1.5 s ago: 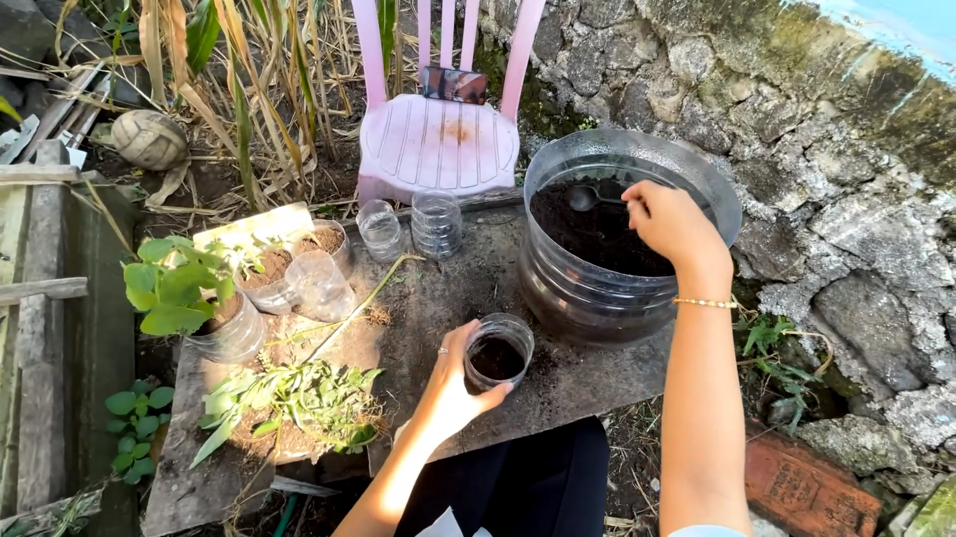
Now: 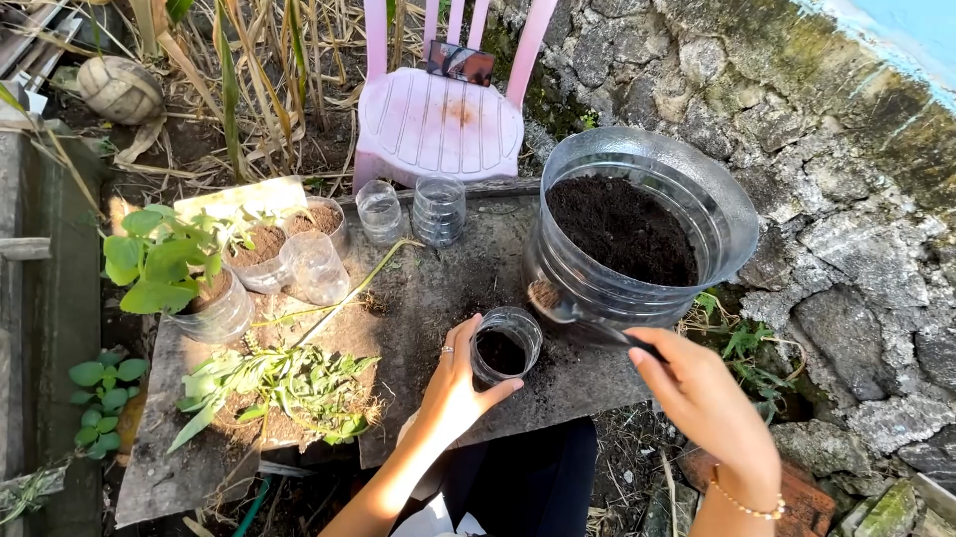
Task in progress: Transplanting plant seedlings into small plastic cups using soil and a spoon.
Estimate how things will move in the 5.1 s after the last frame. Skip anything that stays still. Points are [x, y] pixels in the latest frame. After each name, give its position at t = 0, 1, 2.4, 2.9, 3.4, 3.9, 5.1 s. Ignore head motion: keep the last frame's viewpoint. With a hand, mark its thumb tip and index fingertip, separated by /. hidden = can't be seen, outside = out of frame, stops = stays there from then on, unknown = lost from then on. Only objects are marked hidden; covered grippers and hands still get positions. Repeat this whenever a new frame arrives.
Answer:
small clear plastic cup with soil: [505, 346] [509, 344] [541, 302] [540, 300] [535, 309] [528, 313] [544, 299]
dark metal spoon: [595, 325] [564, 340] [622, 226] [619, 253] [635, 218] [607, 229] [609, 272]
left hand: [521, 385]/[476, 317] [522, 378]/[480, 317] [558, 341]/[516, 264] [557, 338]/[514, 262] [552, 345]/[512, 273] [546, 348]/[503, 273] [562, 337]/[517, 261]
right hand: [635, 356]/[630, 333] [590, 365]/[591, 348] [664, 224]/[657, 236] [675, 248]/[668, 267] [672, 215]/[667, 216] [635, 222]/[622, 226] [653, 278]/[643, 266]

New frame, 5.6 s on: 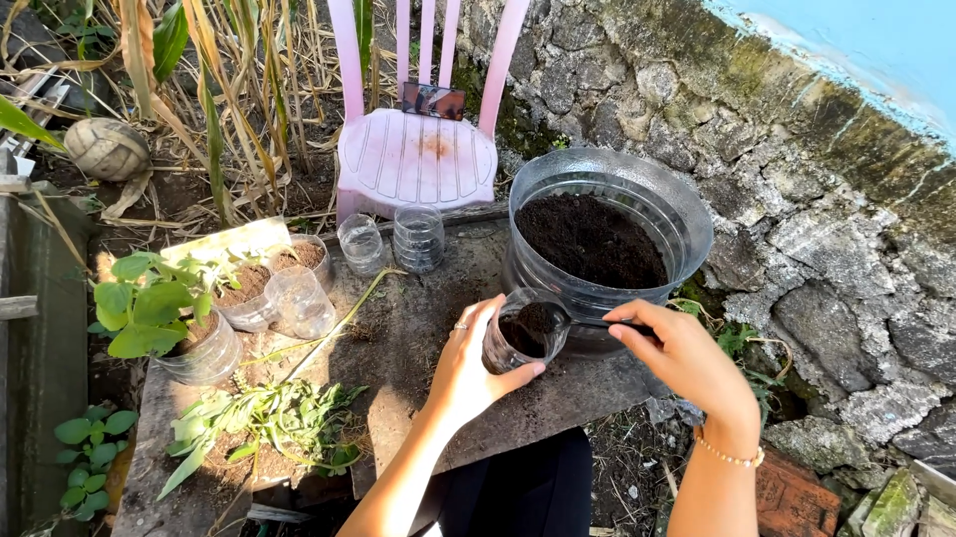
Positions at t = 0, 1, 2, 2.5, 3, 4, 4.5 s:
small clear plastic cup with soil: [526, 331] [519, 373] stops
dark metal spoon: [583, 321] [558, 388] [563, 376] [561, 381] [562, 388] stops
left hand: [541, 372]/[500, 296] [524, 411]/[497, 340] [541, 407]/[500, 344] stops
right hand: [613, 335]/[611, 321] [580, 409]/[584, 389] [591, 423]/[593, 408] [593, 434]/[586, 409] [588, 444]/[582, 418] stops

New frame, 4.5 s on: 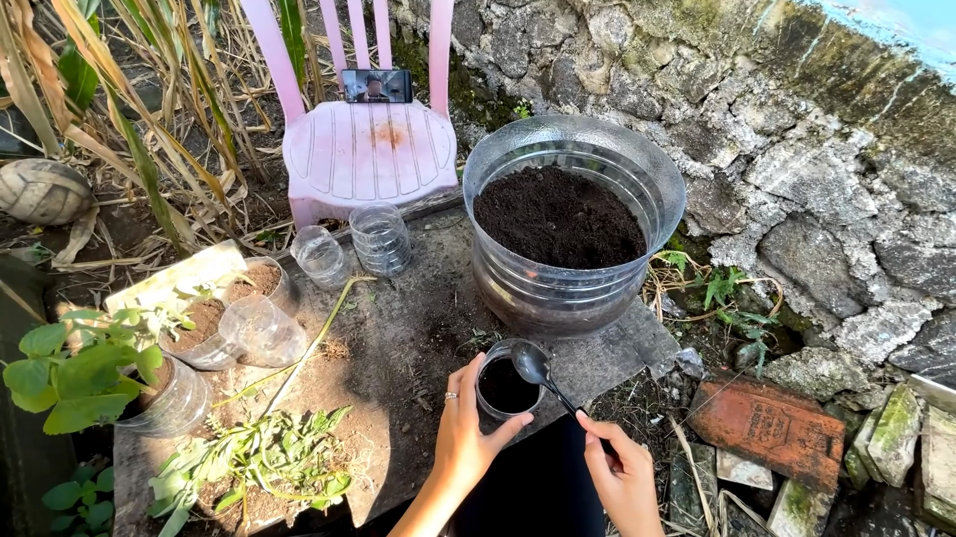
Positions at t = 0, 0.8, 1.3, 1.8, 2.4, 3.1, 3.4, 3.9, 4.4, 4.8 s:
small clear plastic cup with soil: [511, 380] [511, 382] [509, 385] [506, 381] [510, 383] [511, 382] [497, 352] [468, 274] [485, 240] [500, 223]
dark metal spoon: [556, 391] [582, 376] [633, 312] [564, 181] [533, 209] [534, 210] [535, 213] [550, 210] [572, 189] [569, 208]
left hand: [529, 417]/[478, 354] [528, 416]/[477, 353] [530, 420]/[476, 357] [525, 417]/[473, 355] [529, 420]/[476, 356] [532, 419]/[478, 355] [519, 387]/[464, 326] [497, 300]/[426, 238] [517, 267]/[439, 200] [533, 254]/[453, 181]
right hand: [589, 438]/[582, 413] [603, 442]/[591, 424] [667, 377]/[672, 345] [592, 195]/[590, 187] [562, 229]/[550, 212] [556, 213]/[552, 208] [556, 214]/[551, 212] [559, 207]/[569, 210] [610, 186]/[623, 195] [602, 217]/[611, 202]

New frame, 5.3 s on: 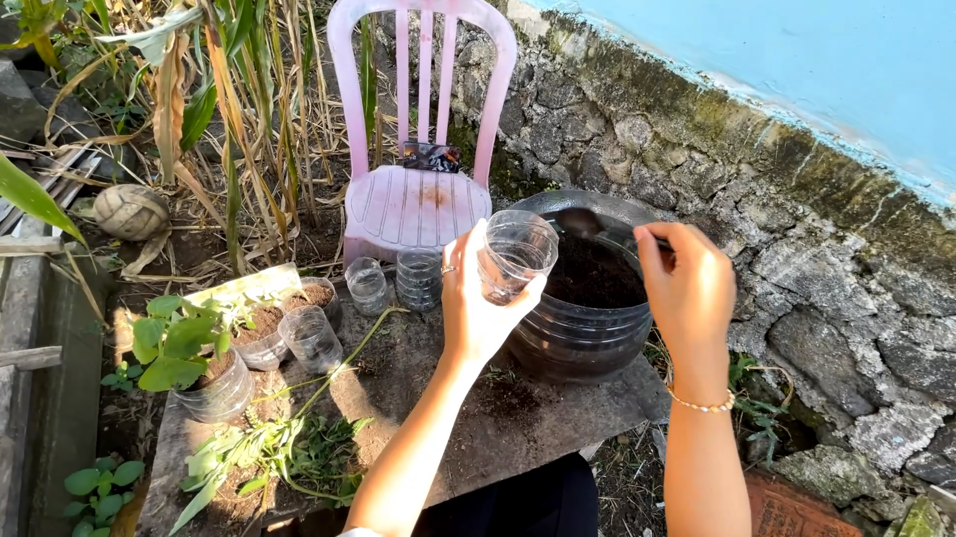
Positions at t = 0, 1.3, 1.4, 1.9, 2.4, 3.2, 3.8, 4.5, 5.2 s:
small clear plastic cup with soil: [514, 257] [486, 295] [491, 298] [511, 331] [499, 344] [495, 350] [487, 358] [479, 352] [503, 350]
dark metal spoon: [615, 236] [594, 260] [600, 256] [538, 347] [525, 352] [526, 358] [531, 351] [547, 323] [561, 264]
left hand: [540, 283]/[479, 222] [511, 319]/[454, 266] [515, 322]/[459, 267] [533, 360]/[487, 294] [521, 373]/[472, 311] [514, 378]/[467, 316] [506, 387]/[459, 326] [498, 382]/[452, 321] [522, 381]/[477, 317]
right hand: [641, 230]/[648, 229] [637, 247]/[620, 255] [650, 249]/[628, 252] [568, 369]/[556, 334] [545, 370]/[536, 348] [548, 375]/[539, 354] [557, 369]/[549, 349] [583, 349]/[574, 323] [583, 260]/[573, 254]

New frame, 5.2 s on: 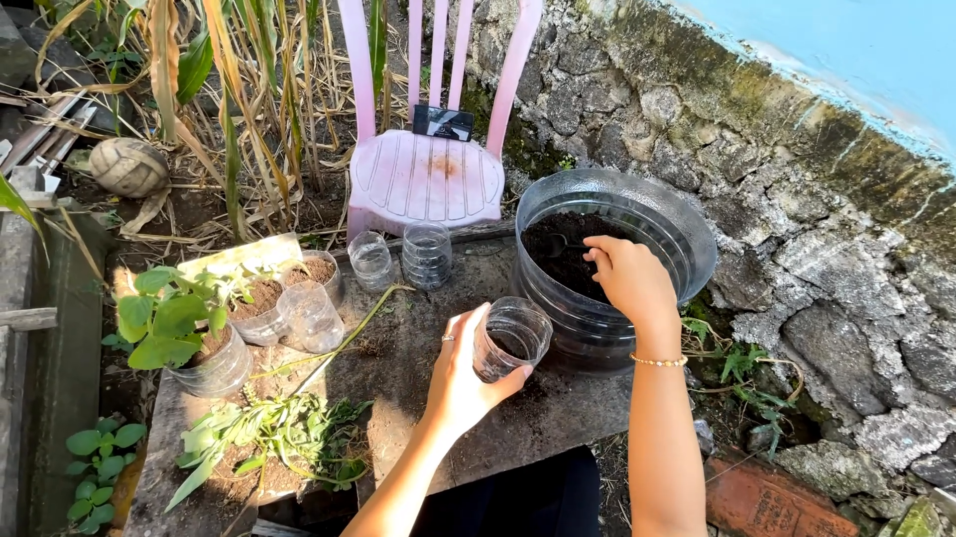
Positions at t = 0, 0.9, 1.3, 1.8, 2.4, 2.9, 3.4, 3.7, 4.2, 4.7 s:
small clear plastic cup with soil: [511, 339] [391, 349] [370, 353] [397, 351] [491, 344] [507, 319] [508, 314] [511, 316] [503, 311] [489, 305]
dark metal spoon: [577, 249] [578, 254] [584, 247] [583, 247] [587, 240] [607, 235] [608, 253] [600, 254] [603, 226] [571, 240]
left hand: [529, 372]/[486, 303] [417, 367]/[360, 333] [396, 368]/[336, 337] [423, 369]/[364, 334] [513, 372]/[461, 314] [527, 350]/[480, 288] [531, 340]/[479, 283] [533, 343]/[480, 288] [525, 337]/[472, 284] [513, 330]/[457, 278]
right hand: [601, 247]/[590, 239] [600, 258]/[593, 252] [608, 249]/[599, 242] [607, 242]/[598, 241] [610, 238]/[598, 237] [663, 222]/[649, 209] [675, 240]/[691, 217] [655, 252]/[689, 230] [629, 225]/[628, 210] [592, 244]/[584, 233]

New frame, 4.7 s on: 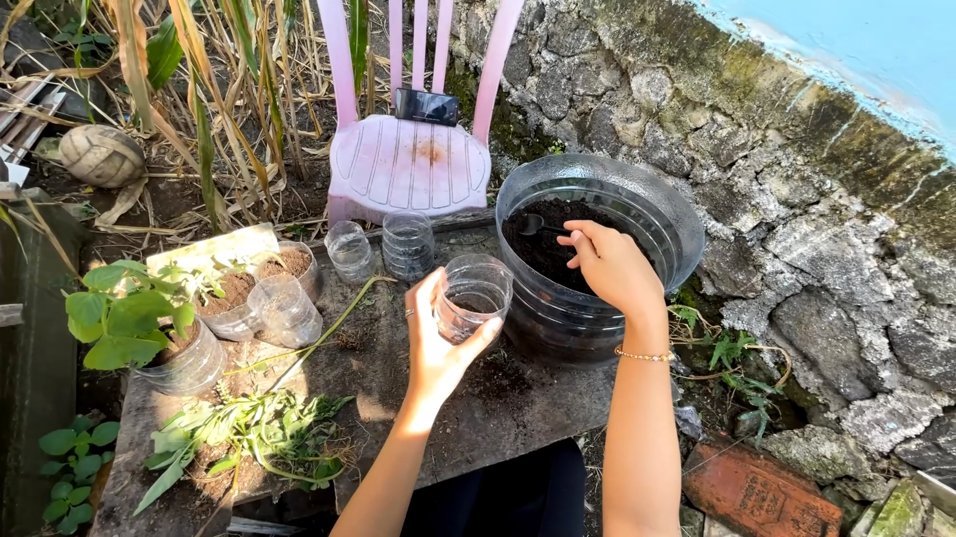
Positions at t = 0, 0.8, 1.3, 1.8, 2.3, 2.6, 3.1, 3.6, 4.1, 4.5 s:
small clear plastic cup with soil: [472, 298] [458, 257] [466, 257] [468, 255] [467, 254] [466, 255] [468, 256] [473, 268] stops
dark metal spoon: [556, 230] [589, 197] [577, 196] [562, 206] [583, 195] [581, 213] [558, 224] [564, 228] [591, 188] [559, 221]
left hand: [496, 323]/[439, 270] [487, 279]/[424, 231] [499, 280]/[433, 228] [502, 277]/[435, 227] [499, 277]/[430, 229] [498, 278]/[428, 229] [496, 283]/[432, 226] [504, 297]/[436, 242] stops
right hand: [577, 234]/[569, 223] [643, 207]/[626, 202] [639, 206]/[644, 182] [625, 208]/[632, 170] [626, 200]/[632, 176] [613, 210]/[610, 203] [577, 225]/[571, 217] [587, 224]/[581, 217] [646, 197]/[635, 190] [636, 214]/[618, 211]

